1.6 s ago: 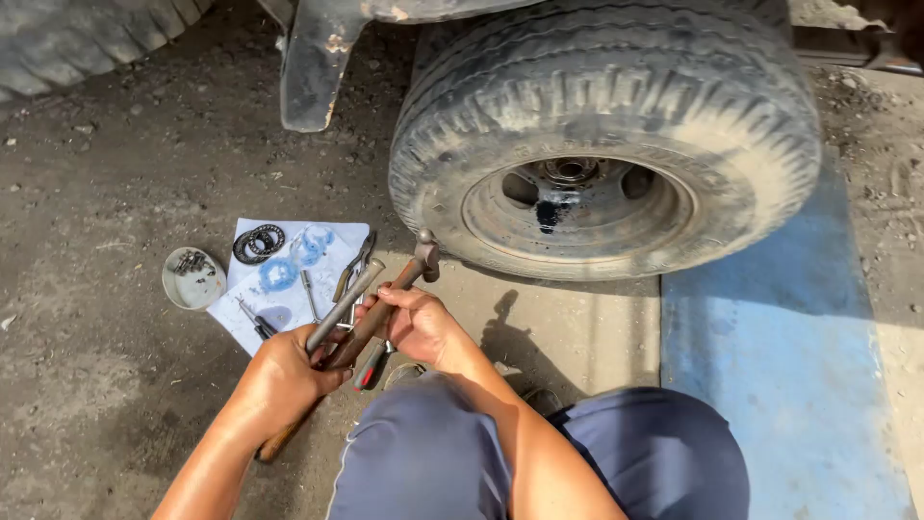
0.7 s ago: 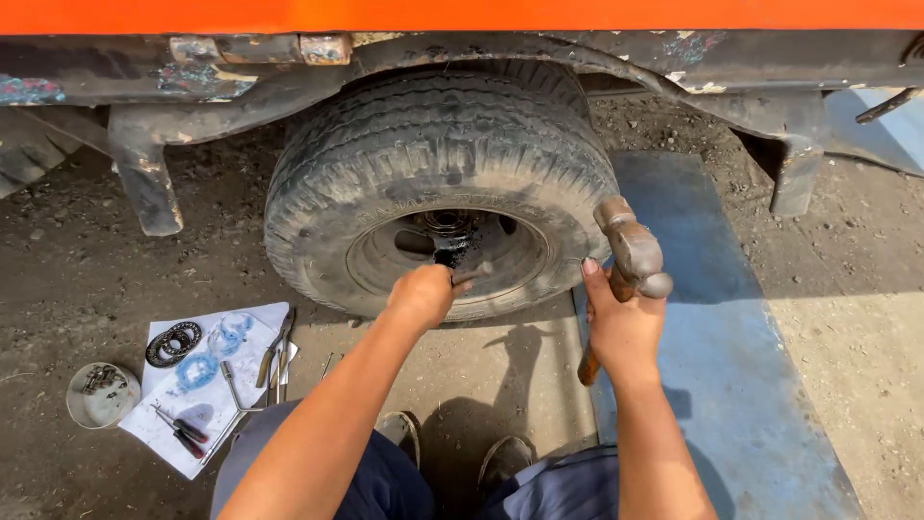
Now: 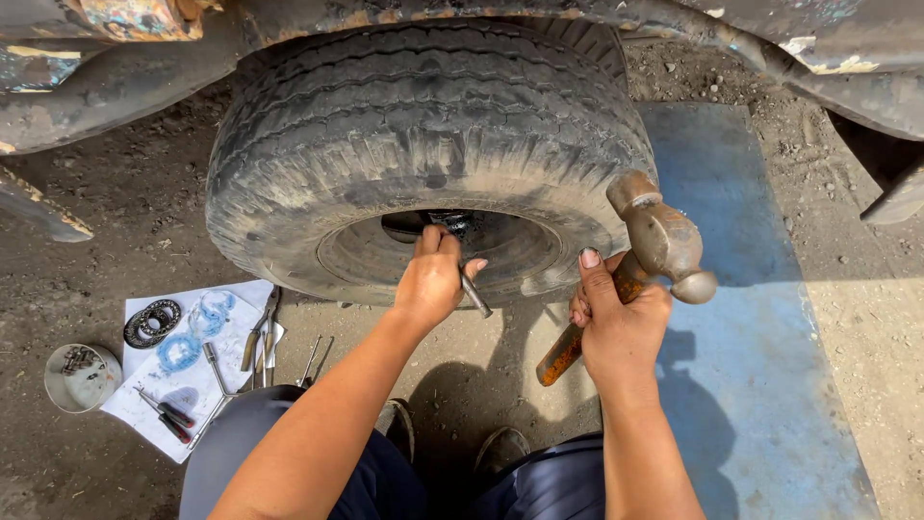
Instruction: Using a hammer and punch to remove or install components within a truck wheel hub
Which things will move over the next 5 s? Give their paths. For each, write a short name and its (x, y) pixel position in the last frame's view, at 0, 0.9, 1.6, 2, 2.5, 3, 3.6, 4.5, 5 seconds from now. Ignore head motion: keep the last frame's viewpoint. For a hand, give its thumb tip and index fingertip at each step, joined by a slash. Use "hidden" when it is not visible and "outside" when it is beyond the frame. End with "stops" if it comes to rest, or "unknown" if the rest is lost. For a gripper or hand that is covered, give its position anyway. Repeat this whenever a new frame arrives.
ball-peen hammer with wooden handle: (624, 282) (572, 313) (567, 309) (584, 322) (528, 285) (531, 283) (603, 316) (556, 303) (539, 296)
steel punch rod: (465, 282) (476, 242) (462, 234) (456, 226) (458, 223) (457, 222) (452, 272) (458, 244) (451, 231)
left hand: (481, 265)/(452, 260) (484, 214)/(467, 230) (465, 218)/(466, 237) (454, 216)/(461, 227) (460, 214)/(465, 223) (457, 212)/(459, 224) (461, 242)/(449, 257) (459, 213)/(459, 232) (453, 217)/(459, 227)
right hand: (589, 250)/(586, 287) (551, 305)/(549, 339) (527, 306)/(531, 332) (551, 312)/(551, 296) (508, 282)/(520, 301) (504, 292)/(515, 311) (577, 289)/(576, 315) (546, 308)/(556, 328) (513, 297)/(525, 329)

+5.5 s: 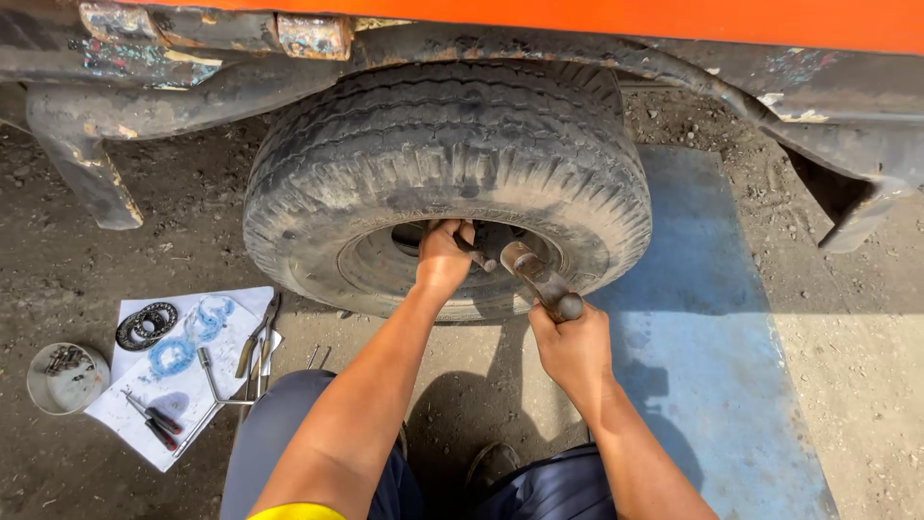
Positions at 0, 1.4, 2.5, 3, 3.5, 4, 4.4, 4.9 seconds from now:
ball-peen hammer with wooden handle: (556, 306) (617, 353) (581, 317) (545, 312) (527, 314) (594, 314) (597, 318) (558, 322)
steel punch rod: (468, 248) (467, 249) (479, 260) (471, 242) (459, 252) (477, 285) (475, 268) (473, 249)
left hand: (470, 226)/(472, 230) (467, 228)/(475, 237) (479, 230)/(474, 246) (472, 224)/(475, 236) (468, 219)/(470, 230) (484, 256)/(472, 270) (478, 240)/(468, 254) (474, 229)/(475, 241)
right hand: (544, 309)/(554, 330) (582, 318)/(576, 346) (566, 312)/(573, 336) (525, 307)/(538, 330) (524, 311)/(536, 331) (574, 315)/(572, 316) (578, 324)/(584, 353) (538, 321)/(554, 350)

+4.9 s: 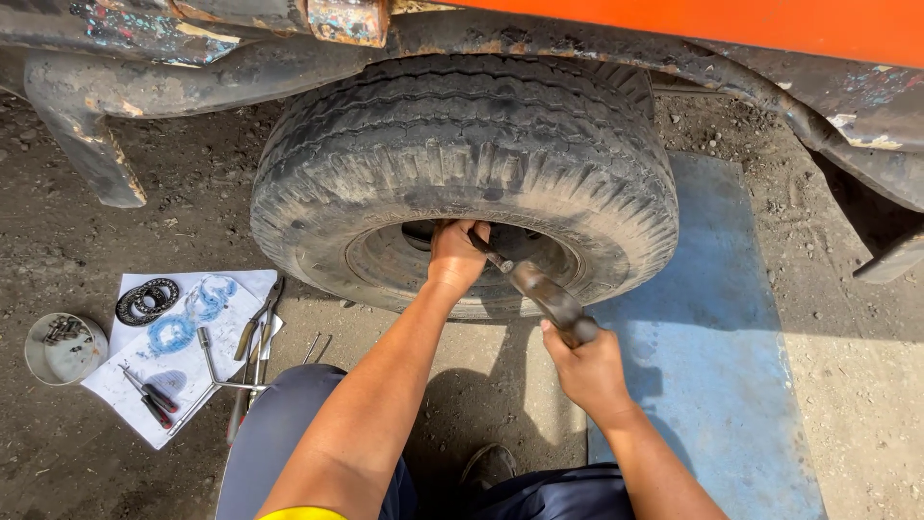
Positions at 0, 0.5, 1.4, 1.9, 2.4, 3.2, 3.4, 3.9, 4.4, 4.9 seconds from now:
ball-peen hammer with wooden handle: (569, 328) (543, 319) (612, 322) (596, 337) (708, 419) (603, 326) (600, 324) (551, 326) (548, 311) (610, 328)
steel punch rod: (484, 247) (480, 246) (481, 275) (477, 240) (476, 240) (485, 280) (488, 267) (476, 240) (468, 228) (487, 297)
left hand: (486, 226)/(486, 238) (488, 225)/(488, 232) (489, 247)/(475, 257) (479, 220)/(483, 235) (477, 227)/(484, 228) (492, 250)/(481, 263) (491, 237)/(479, 252) (479, 222)/(482, 235) (476, 221)/(477, 233) (496, 268)/(484, 283)
right hand: (548, 326)/(563, 357) (536, 319)/(548, 346) (585, 310)/(593, 344) (572, 328)/(579, 357) (636, 350)/(630, 371) (581, 324)/(584, 352) (583, 327)/(587, 354) (540, 330)/(551, 358) (544, 328)/(551, 351) (586, 328)/(591, 356)

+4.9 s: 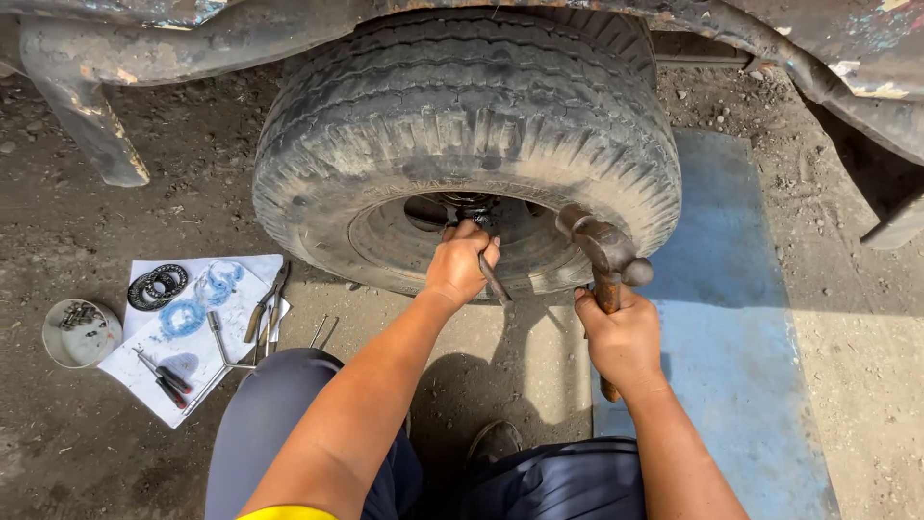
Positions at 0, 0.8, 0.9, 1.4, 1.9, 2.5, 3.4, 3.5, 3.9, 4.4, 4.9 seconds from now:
ball-peen hammer with wooden handle: (609, 296) (575, 310) (541, 292) (542, 295) (599, 292) (590, 309) (601, 306) (612, 288) (607, 294) (552, 304) (546, 294)
steel punch rod: (487, 270) (478, 224) (471, 214) (463, 221) (484, 267) (476, 218) (478, 251) (485, 263) (478, 249) (474, 218) (458, 207)
left hand: (495, 241)/(484, 257) (477, 198)/(481, 211) (473, 199)/(479, 212) (478, 197)/(478, 211) (491, 235)/(481, 247) (476, 203)/(479, 221) (478, 214)/(476, 226) (489, 233)/(480, 244) (483, 218)/(471, 233) (475, 200)/(477, 216) (473, 194)/(470, 209)
right hand: (585, 296)/(590, 324) (549, 300)/(561, 328) (529, 293)/(540, 315) (527, 292)/(536, 314) (581, 293)/(585, 326) (565, 306)/(576, 336) (579, 302)/(582, 331) (587, 291)/(589, 318) (586, 291)/(587, 318) (538, 306)/(549, 332) (530, 307)/(537, 325)

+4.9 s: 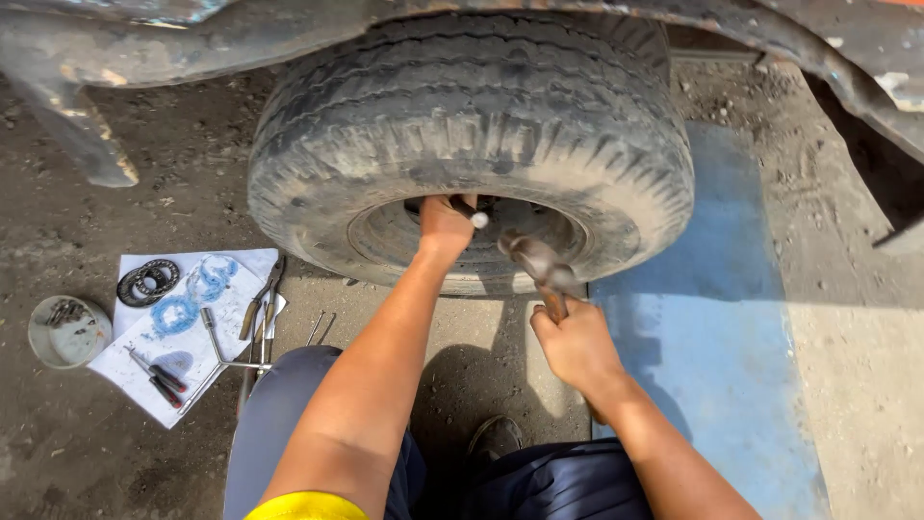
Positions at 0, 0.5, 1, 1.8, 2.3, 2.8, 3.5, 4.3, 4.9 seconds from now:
ball-peen hammer with wooden handle: (556, 306) (601, 311) (594, 318) (563, 304) (618, 310) (560, 305) (531, 374) (575, 398) (513, 388)
steel punch rod: (465, 209) (485, 275) (487, 231) (471, 212) (483, 284) (505, 301) (459, 318) (459, 255) (452, 259)
left hand: (481, 197)/(477, 212) (497, 244)/(481, 254) (486, 210)/(481, 225) (486, 210)/(483, 218) (501, 260)/(474, 268) (501, 298)/(495, 289) (468, 281)/(470, 286) (461, 228)/(466, 250) (464, 224)/(466, 245)
right hand: (539, 318)/(546, 337) (580, 318)/(588, 339) (576, 324)/(584, 349) (544, 316)/(550, 340) (596, 308)/(603, 338) (543, 314)/(557, 335) (488, 367)/(502, 368) (516, 407)/(522, 389) (477, 364)/(486, 362)

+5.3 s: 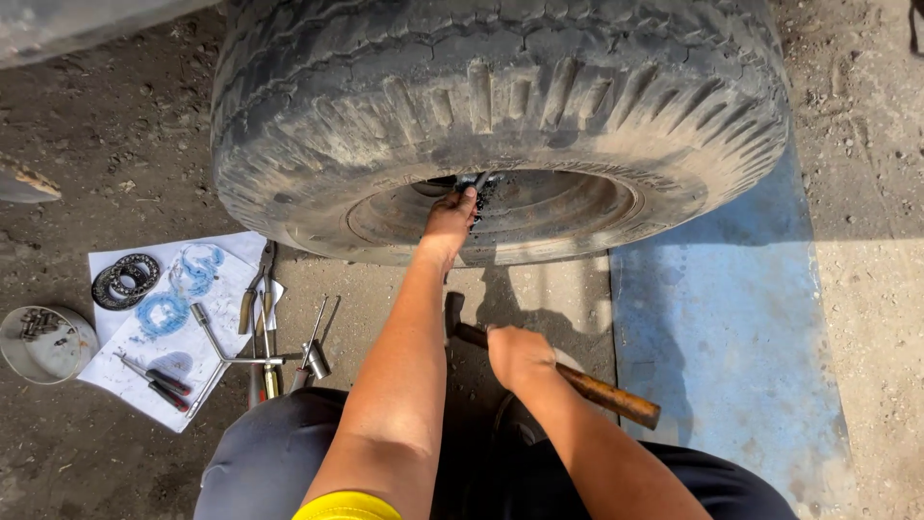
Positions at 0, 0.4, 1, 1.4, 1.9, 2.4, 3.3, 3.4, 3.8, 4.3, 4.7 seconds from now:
ball-peen hammer with wooden handle: (541, 365) (544, 382) (540, 376) (553, 374) (574, 369) (580, 378) (581, 386) (573, 381) (586, 368) (589, 382) (585, 384)
steel punch rod: (465, 217) (467, 235) (477, 235) (477, 228) (482, 227) (486, 228) (489, 234) (492, 217) (488, 224) stops
left hand: (470, 184)/(475, 208) (474, 187)/(479, 212) (475, 193)/(484, 221) (476, 192)/(484, 220) (484, 188)/(489, 215) (490, 189)/(492, 202) (501, 201)/(491, 210) (497, 199)/(488, 208) (489, 193)/(493, 214) stops
right hand: (505, 346)/(503, 352) (505, 356)/(510, 369) (498, 364)/(506, 372) (524, 366)/(520, 373) (539, 360)/(532, 373) (542, 369)/(535, 379) (537, 370)/(537, 379) (527, 383)/(528, 394) (543, 366)/(544, 381) (545, 377)/(542, 387) (545, 380)/(545, 387)

